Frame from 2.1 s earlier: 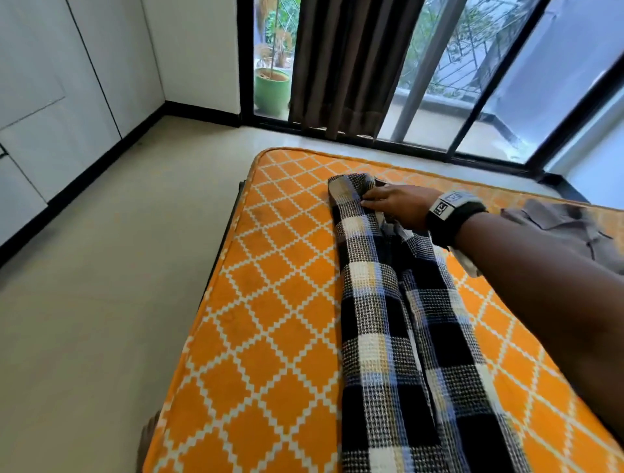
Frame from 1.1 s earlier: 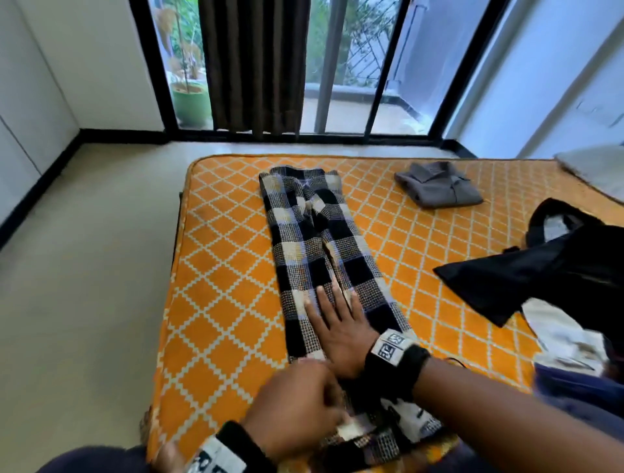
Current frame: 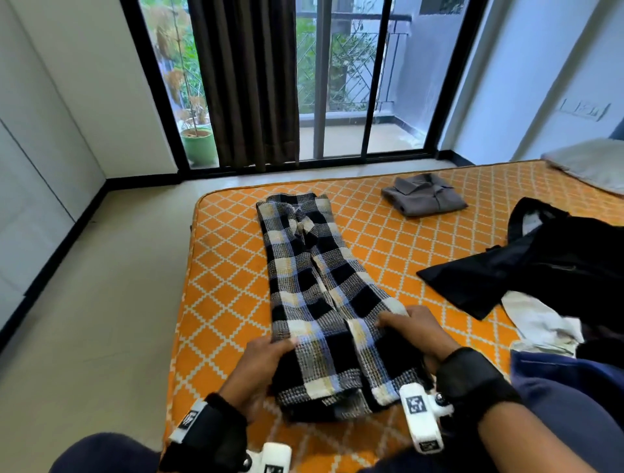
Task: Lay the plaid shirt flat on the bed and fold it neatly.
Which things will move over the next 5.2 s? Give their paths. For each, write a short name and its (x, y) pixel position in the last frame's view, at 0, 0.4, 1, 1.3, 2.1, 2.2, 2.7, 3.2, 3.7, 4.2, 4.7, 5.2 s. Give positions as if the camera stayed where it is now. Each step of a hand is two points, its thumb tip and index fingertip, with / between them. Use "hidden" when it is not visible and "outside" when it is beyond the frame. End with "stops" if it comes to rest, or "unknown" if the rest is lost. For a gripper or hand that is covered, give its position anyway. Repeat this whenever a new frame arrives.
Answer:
black and white plaid shirt: (327, 297) (330, 304) (323, 264) (317, 264) (311, 256) (311, 256) (311, 254) (343, 281) (340, 284) (331, 286) (327, 282) (327, 274)
left hand: (300, 342)/(308, 344) (309, 401)/(280, 368) (255, 254)/(251, 257) (292, 314)/(280, 308) (298, 300)/(270, 266) (293, 302)/(273, 269) (317, 330)/(293, 278) (303, 306)/(309, 311) (286, 258)/(285, 247) (295, 299)/(290, 283) (300, 290)/(281, 252) (339, 320)/(319, 277)
right hand: (370, 322)/(387, 325) (401, 362)/(410, 339) (375, 253)/(369, 253) (362, 287)/(377, 291) (338, 284)/(348, 262) (323, 307)/(327, 270) (340, 296)/(322, 275) (391, 288)/(390, 287) (383, 305)/(373, 289) (362, 271)/(362, 267) (358, 267)/(377, 267) (354, 267)/(343, 267)

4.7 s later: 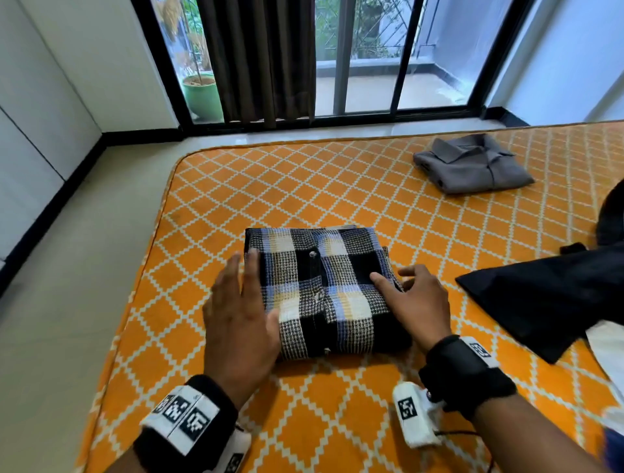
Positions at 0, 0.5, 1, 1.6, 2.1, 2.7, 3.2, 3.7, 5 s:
black and white plaid shirt: (324, 293) (321, 287) (383, 267) (344, 347) (337, 356) (330, 359) (328, 356) stops
left hand: (280, 307)/(253, 249) (331, 374)/(310, 290) (295, 300)/(331, 295) (284, 372)/(250, 314) (279, 369)/(261, 297) (329, 417)/(278, 312) (319, 388)/(274, 299) (317, 309)/(304, 258) (243, 307)/(233, 305)
right hand: (372, 272)/(399, 270) (364, 281)/(347, 274) (303, 277)/(302, 254) (401, 323)/(414, 269) (367, 318)/(394, 301) (340, 352)/(366, 284) (347, 352)/(371, 283) (360, 319)/(352, 254) (287, 257)/(298, 263)

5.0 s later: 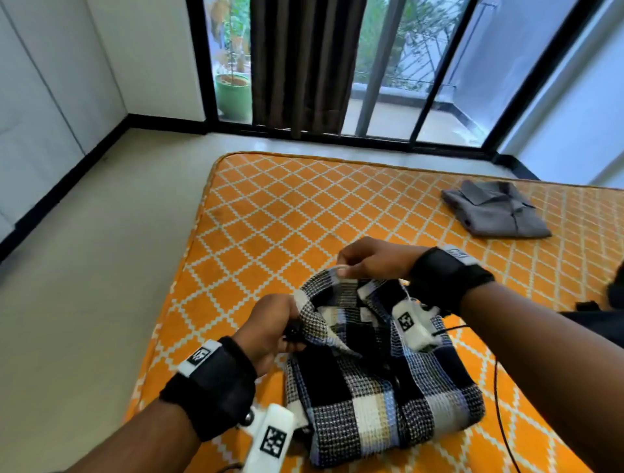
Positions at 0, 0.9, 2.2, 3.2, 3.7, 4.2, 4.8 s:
black and white plaid shirt: (375, 375) (373, 375) (373, 374) (368, 378) (373, 362) (380, 370) (377, 371)
left hand: (293, 317)/(288, 314) (314, 299)/(310, 300) (344, 325)/(346, 290) (355, 327)/(336, 301) (409, 424)/(358, 348) (376, 427)/(344, 353) (373, 401)/(316, 406)
right hand: (336, 274)/(347, 282) (402, 291)/(406, 289) (403, 306)/(394, 287) (379, 319)/(377, 297) (385, 389)/(391, 324) (405, 371)/(411, 316) (420, 389)/(416, 356)

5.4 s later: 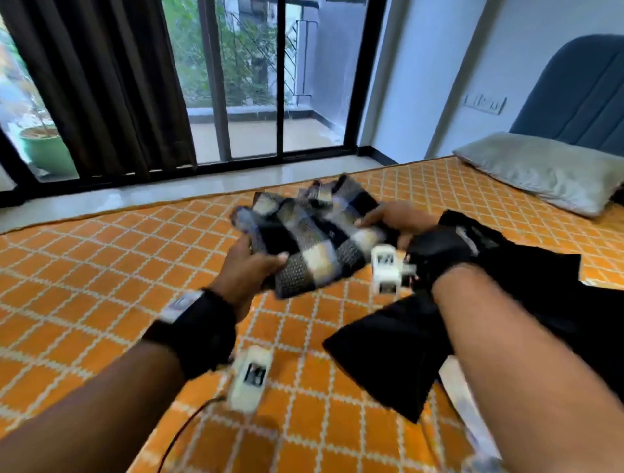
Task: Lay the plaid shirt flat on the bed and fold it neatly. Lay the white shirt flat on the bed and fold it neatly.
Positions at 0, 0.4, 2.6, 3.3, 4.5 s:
black and white plaid shirt: (310, 236) (319, 204) hidden hidden hidden
white dotted shirt: (468, 410) (468, 410) (442, 190) (243, 334) (156, 355)
left hand: (284, 262)/(282, 239) (313, 228)/(306, 215) unknown
right hand: (356, 228)/(359, 225) (350, 208)/(363, 205) outside unknown

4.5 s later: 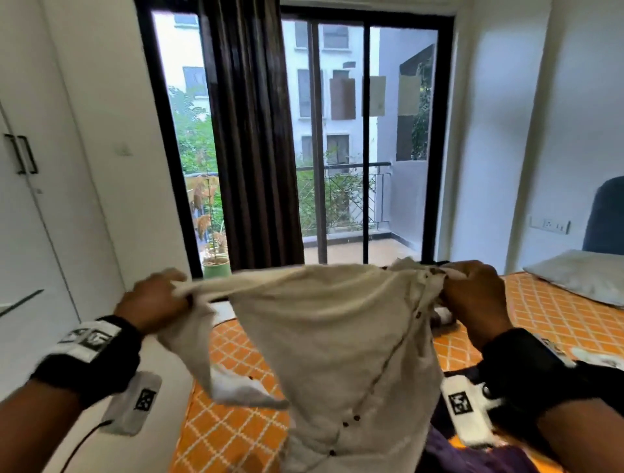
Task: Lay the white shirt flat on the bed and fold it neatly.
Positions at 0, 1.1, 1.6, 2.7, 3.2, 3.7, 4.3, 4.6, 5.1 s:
white dotted shirt: (346, 356) (318, 366) (341, 387) (292, 327) (307, 332) (283, 339) (270, 376) (269, 423) (275, 374)
left hand: (188, 307)/(184, 292) (284, 275)/(268, 276) (363, 304)/(325, 299) (257, 217)/(265, 201) (204, 158)/(217, 167) (128, 176)/(142, 170) (105, 226)/(114, 231) (109, 360)/(132, 353) (239, 366)/(223, 343)
right hand: (434, 276)/(447, 295) (346, 259)/(355, 263) (337, 223)/(359, 236) (418, 222)/(437, 217) (379, 246)/(374, 281) (435, 255)/(448, 263) (430, 280)/(424, 272) (433, 347)/(399, 320) (329, 334)/(324, 318)

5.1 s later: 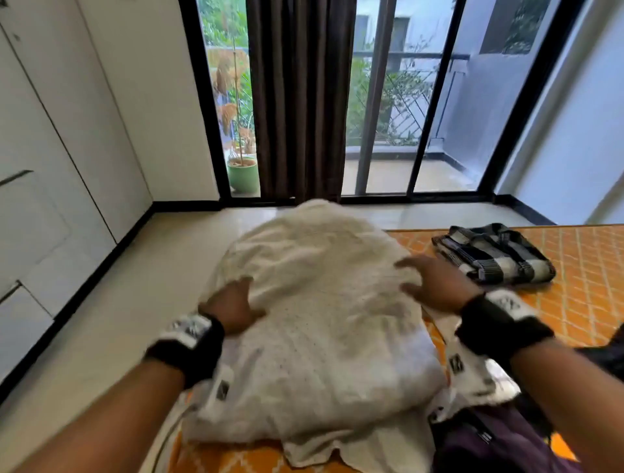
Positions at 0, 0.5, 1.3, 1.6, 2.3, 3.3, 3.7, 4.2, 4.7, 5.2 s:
white dotted shirt: (322, 327) (315, 347) (342, 347) (368, 365) (372, 379) (376, 413) (373, 427) (361, 429) (353, 414) (362, 429)
purple garment: (492, 441) outside outside outside stops
left hand: (275, 312)/(253, 275) (376, 464)/(372, 388) outside/(478, 464) outside/(437, 461) (285, 413)/(281, 412) outside outside outside outside outside
right hand: (402, 288)/(395, 263) (510, 464)/(525, 424) (612, 368)/outside (450, 421)/(485, 438) (473, 401)/(476, 405) (500, 428)/(503, 402) (525, 435)/(520, 422) outside/(504, 453) outside/(490, 429) outside/(520, 467)

